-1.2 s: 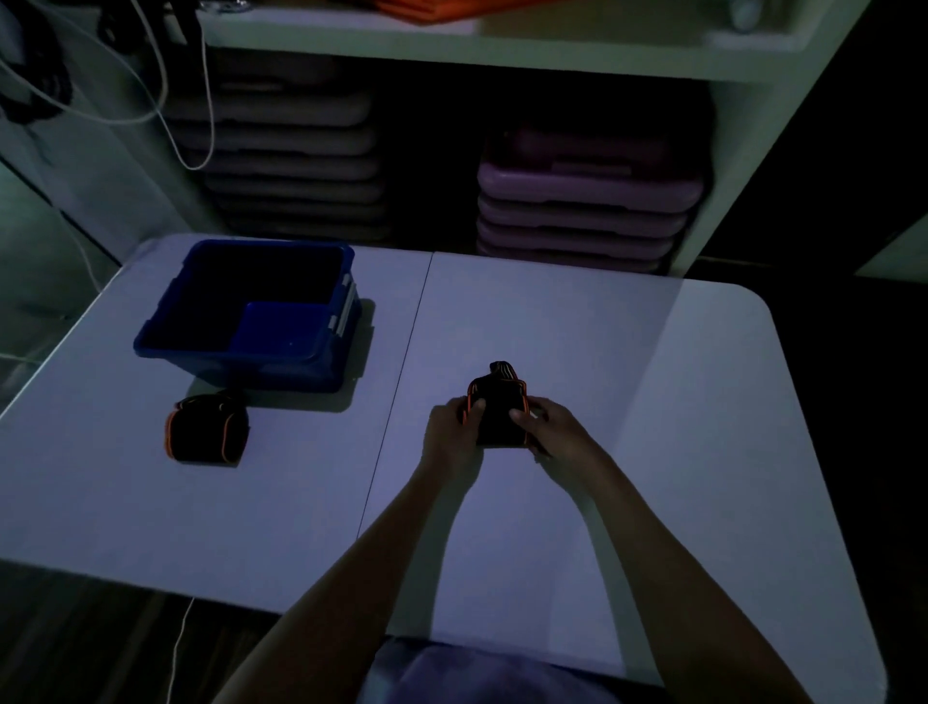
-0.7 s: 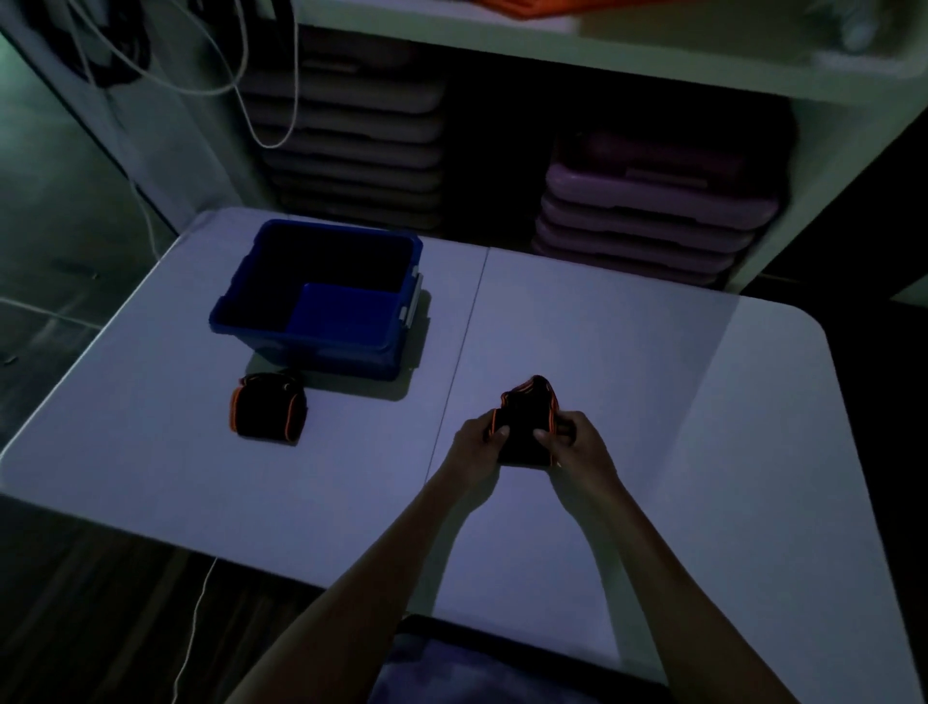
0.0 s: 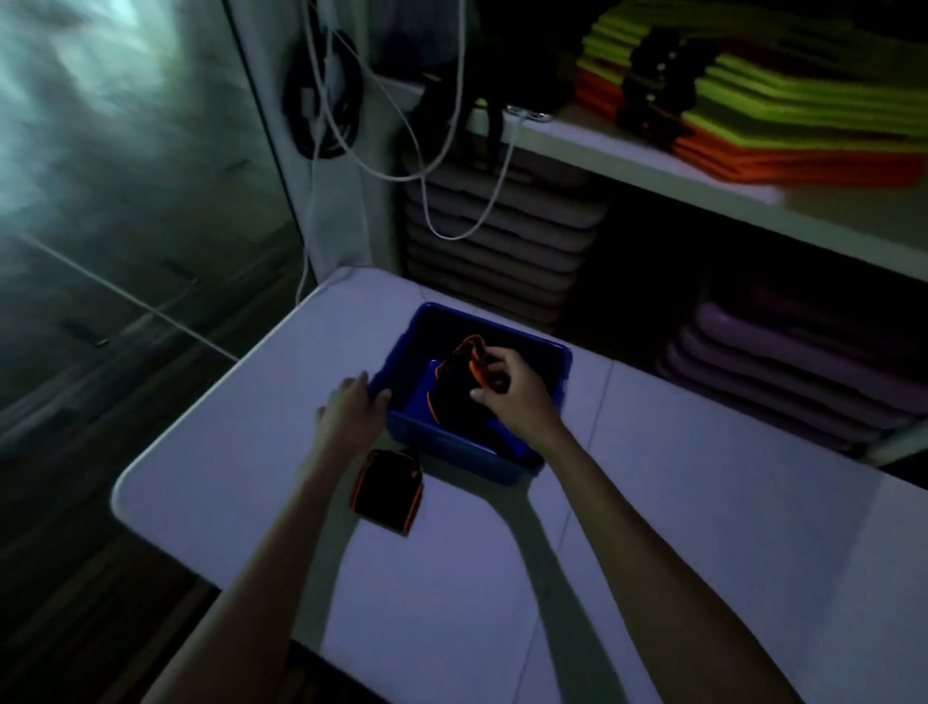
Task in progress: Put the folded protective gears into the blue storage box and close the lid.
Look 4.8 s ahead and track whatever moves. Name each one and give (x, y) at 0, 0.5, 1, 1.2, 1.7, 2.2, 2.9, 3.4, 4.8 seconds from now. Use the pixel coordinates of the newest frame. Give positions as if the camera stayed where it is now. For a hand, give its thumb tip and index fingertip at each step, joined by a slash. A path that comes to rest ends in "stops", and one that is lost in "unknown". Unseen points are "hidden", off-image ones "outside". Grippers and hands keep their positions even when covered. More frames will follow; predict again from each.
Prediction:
folded black protective gear with orange trim: (458, 389) (411, 396) (418, 400) (423, 396) (423, 396) hidden hidden hidden hidden
folded black protective gear with orange trim: (387, 489) (387, 489) (387, 489) (387, 489) (393, 493) (439, 375) (430, 388) (437, 389) hidden
left hand: (387, 391)/(368, 384) (390, 394)/(371, 377) (374, 394)/(363, 380) (350, 432)/(356, 423) (369, 487)/(378, 472) (375, 381)/(370, 361) (405, 403)/(377, 360) (403, 402)/(380, 374) unknown
right hand: (473, 391)/(484, 351) (411, 417)/(406, 398) (437, 397)/(426, 393) (448, 388)/(435, 383) (398, 513)/(399, 490) (461, 393)/(469, 362) (436, 381)/(434, 366) (451, 376)/(447, 362) unknown

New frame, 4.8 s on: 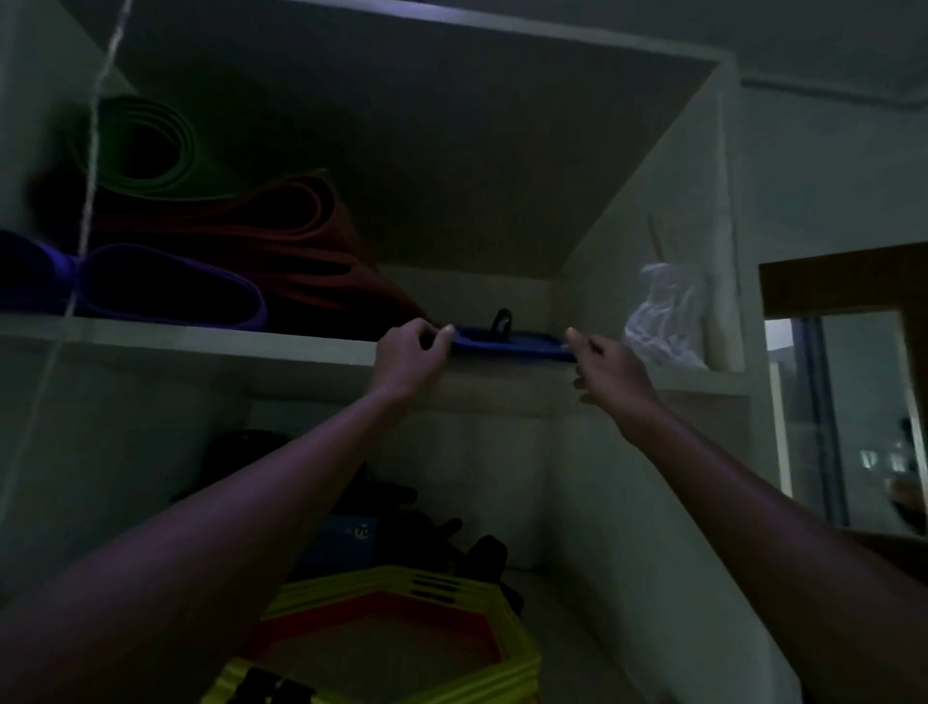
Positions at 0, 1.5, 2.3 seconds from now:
right hand: (569, 329)/(563, 356) outside unknown

